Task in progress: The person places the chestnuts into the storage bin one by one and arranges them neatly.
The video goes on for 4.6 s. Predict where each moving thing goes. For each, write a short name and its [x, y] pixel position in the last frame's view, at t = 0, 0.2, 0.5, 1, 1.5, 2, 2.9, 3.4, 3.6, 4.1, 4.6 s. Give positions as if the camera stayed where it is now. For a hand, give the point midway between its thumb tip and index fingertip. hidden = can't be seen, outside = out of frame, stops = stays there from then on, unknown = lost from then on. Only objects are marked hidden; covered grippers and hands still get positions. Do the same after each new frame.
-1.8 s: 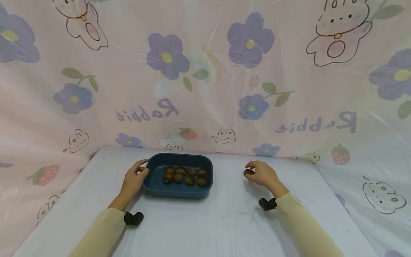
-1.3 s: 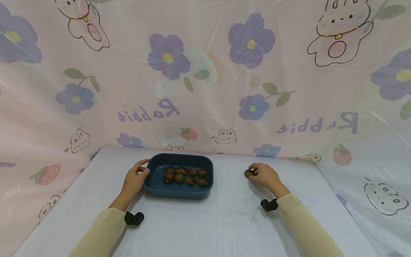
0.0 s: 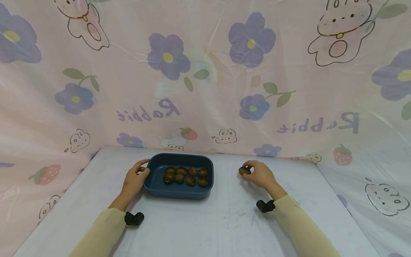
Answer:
brown chestnut: [245, 171] [242, 169] [238, 168] [228, 167] [212, 166] [192, 174] [173, 183] [170, 186] stops
right hand: [245, 173] [243, 171] [239, 170] [229, 168] [212, 167] [192, 173] [172, 184] [170, 187] stops

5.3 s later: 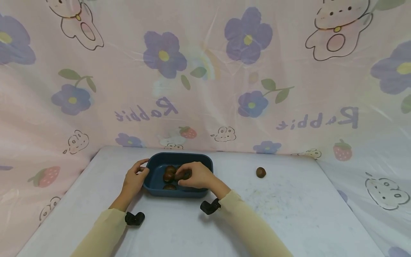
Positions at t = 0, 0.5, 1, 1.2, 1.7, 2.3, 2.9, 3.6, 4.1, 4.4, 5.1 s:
brown chestnut: [261, 172] [261, 172] [261, 172] [261, 172] [261, 172] [261, 172] [261, 172] [260, 172] [261, 172] [261, 172] [250, 169]
right hand: [178, 181] [192, 176] [205, 172] [211, 171] [230, 169] [248, 168] [258, 168] [261, 173] [261, 173] [261, 173] [251, 170]

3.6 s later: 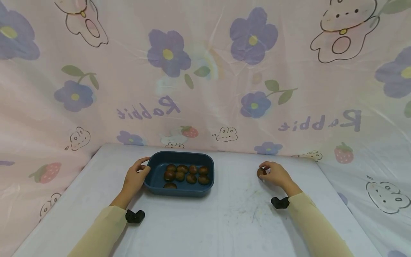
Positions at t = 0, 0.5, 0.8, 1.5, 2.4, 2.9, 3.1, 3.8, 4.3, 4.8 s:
brown chestnut: [261, 173] [262, 172] [262, 172] [251, 169] [235, 164] [223, 164] [217, 164] [195, 172] [188, 179] [187, 183]
right hand: [262, 173] [262, 174] [262, 173] [251, 170] [235, 167] [222, 166] [216, 167] [194, 174] [188, 180] [186, 185]

